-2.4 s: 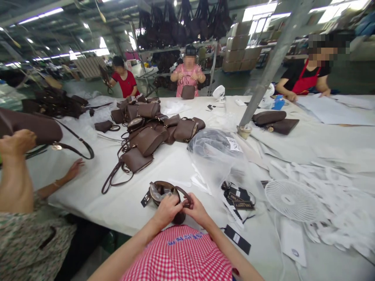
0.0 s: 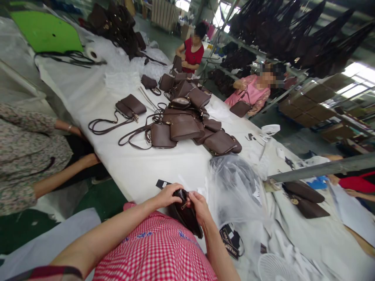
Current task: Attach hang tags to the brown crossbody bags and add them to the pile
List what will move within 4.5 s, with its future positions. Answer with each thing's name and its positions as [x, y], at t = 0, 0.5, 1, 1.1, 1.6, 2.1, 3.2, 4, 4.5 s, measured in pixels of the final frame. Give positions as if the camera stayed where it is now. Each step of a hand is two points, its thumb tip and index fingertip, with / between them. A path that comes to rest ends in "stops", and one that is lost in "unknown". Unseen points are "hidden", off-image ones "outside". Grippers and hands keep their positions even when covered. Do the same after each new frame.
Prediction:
brown crossbody bag with black tag: [186, 212] [187, 211] [189, 210] [189, 211] [191, 217] [190, 215] [189, 220] [194, 210] [203, 213]
left hand: [182, 202]/[185, 192] [181, 200]/[183, 194] [185, 199]/[185, 201] [186, 201]/[186, 203] [187, 202]/[192, 198] [187, 193]/[191, 195] [190, 208]/[188, 211] [185, 202]/[184, 205] [189, 214]/[183, 213]
right hand: [189, 192]/[188, 200] [189, 197]/[187, 204] [188, 197]/[187, 200] [189, 197]/[188, 201] [191, 197]/[187, 204] [197, 221]/[198, 217] [196, 221]/[195, 216] [209, 207]/[205, 204] [191, 212]/[192, 207]

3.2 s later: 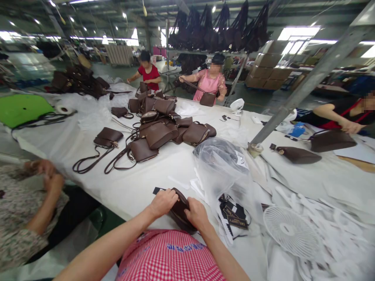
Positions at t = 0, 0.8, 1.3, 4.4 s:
brown crossbody bag with black tag: [181, 211] [182, 200] [189, 198] hidden
brown crossbody bag with gold charm: [159, 134] [159, 134] [159, 134] [165, 172]
left hand: [176, 199]/[176, 202] [171, 197]/[172, 200] [176, 204]/[172, 206] [164, 159]/[168, 165]
right hand: [190, 209]/[187, 206] [194, 191]/[191, 191] [179, 203]/[179, 198] [198, 205]/[199, 190]

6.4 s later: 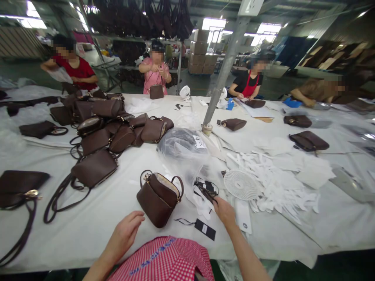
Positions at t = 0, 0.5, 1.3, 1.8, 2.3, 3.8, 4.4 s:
brown crossbody bag with gold charm: [158, 200] [158, 200] [161, 190] [152, 195] [147, 212] [139, 227] [144, 225]
black hang tag with gold lettering: [208, 195] [196, 207] [181, 189] [163, 180] hidden hidden hidden
left hand: [139, 223]/[146, 222] [180, 213]/[184, 203] [160, 177]/[158, 175] [156, 193]/[146, 178] [135, 204]/[136, 208] [138, 219]/[141, 214] [135, 222]/[139, 215]
right hand: [214, 202]/[213, 203] [205, 208]/[203, 210] [179, 188]/[180, 196] [164, 182]/[163, 187] [165, 219]/[158, 219] [153, 231]/[151, 236] [143, 214]/[140, 218]

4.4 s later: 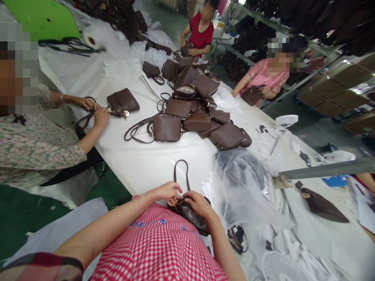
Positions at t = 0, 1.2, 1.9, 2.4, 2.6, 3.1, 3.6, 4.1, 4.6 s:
brown crossbody bag with gold charm: [190, 214] [190, 212] [193, 211] [190, 212] [190, 212] [189, 210] [189, 209] [190, 208] [189, 206]
left hand: [179, 199]/[182, 195] [172, 193]/[180, 186] [182, 195]/[182, 193] [183, 192]/[179, 193] [183, 191]/[179, 192] [181, 197]/[182, 190] [179, 196]/[179, 197] [181, 190]/[181, 192] [182, 191]/[181, 188]
right hand: [186, 198]/[181, 198] [191, 191]/[187, 191] [189, 195]/[187, 198] [187, 196]/[185, 199] [185, 194]/[185, 198] [185, 192]/[184, 195] [185, 193]/[184, 195] [183, 191]/[180, 192] [183, 190]/[180, 192]

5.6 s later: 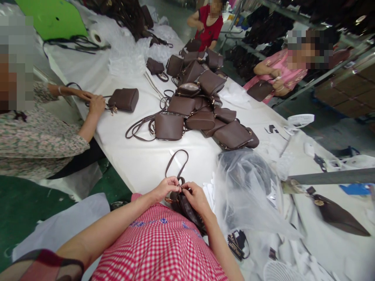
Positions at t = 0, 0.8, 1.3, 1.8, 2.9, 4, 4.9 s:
brown crossbody bag with gold charm: [187, 208] [196, 213] [192, 208] [189, 206] [178, 204] [195, 211] [211, 231]
black hang tag with gold lettering: hidden [199, 191] [194, 179] [176, 179] hidden hidden hidden
left hand: [180, 190]/[178, 187] [182, 191]/[178, 188] [175, 186]/[174, 182] [173, 179]/[173, 180] [172, 181]/[170, 184] [186, 178]/[186, 184] [205, 188]/[212, 190]
right hand: [185, 190]/[181, 189] [205, 191]/[207, 190] [196, 174]/[196, 171] [178, 178]/[178, 180] [175, 181]/[173, 183] [182, 212]/[181, 198] [256, 194]/[244, 184]

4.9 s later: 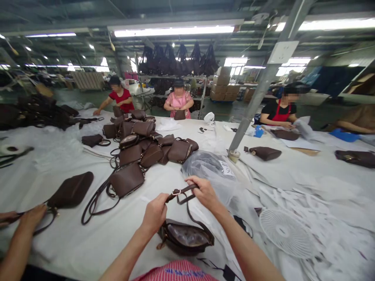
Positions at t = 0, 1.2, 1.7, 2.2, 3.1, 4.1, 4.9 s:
brown crossbody bag with gold charm: [186, 237] [172, 236] [167, 230] [168, 228] [171, 227] [171, 221] [171, 222]
left hand: [168, 207]/[173, 203] [143, 181]/[141, 181] [167, 186]/[165, 186] [170, 194]/[167, 192] [166, 177]/[164, 182] [162, 183]/[162, 188] [163, 183]/[163, 190]
right hand: [190, 182]/[184, 182] [240, 229]/[243, 232] [190, 200]/[193, 203] [180, 179]/[183, 181] [166, 204]/[166, 199] [165, 201]/[164, 197] [184, 202]/[184, 206]

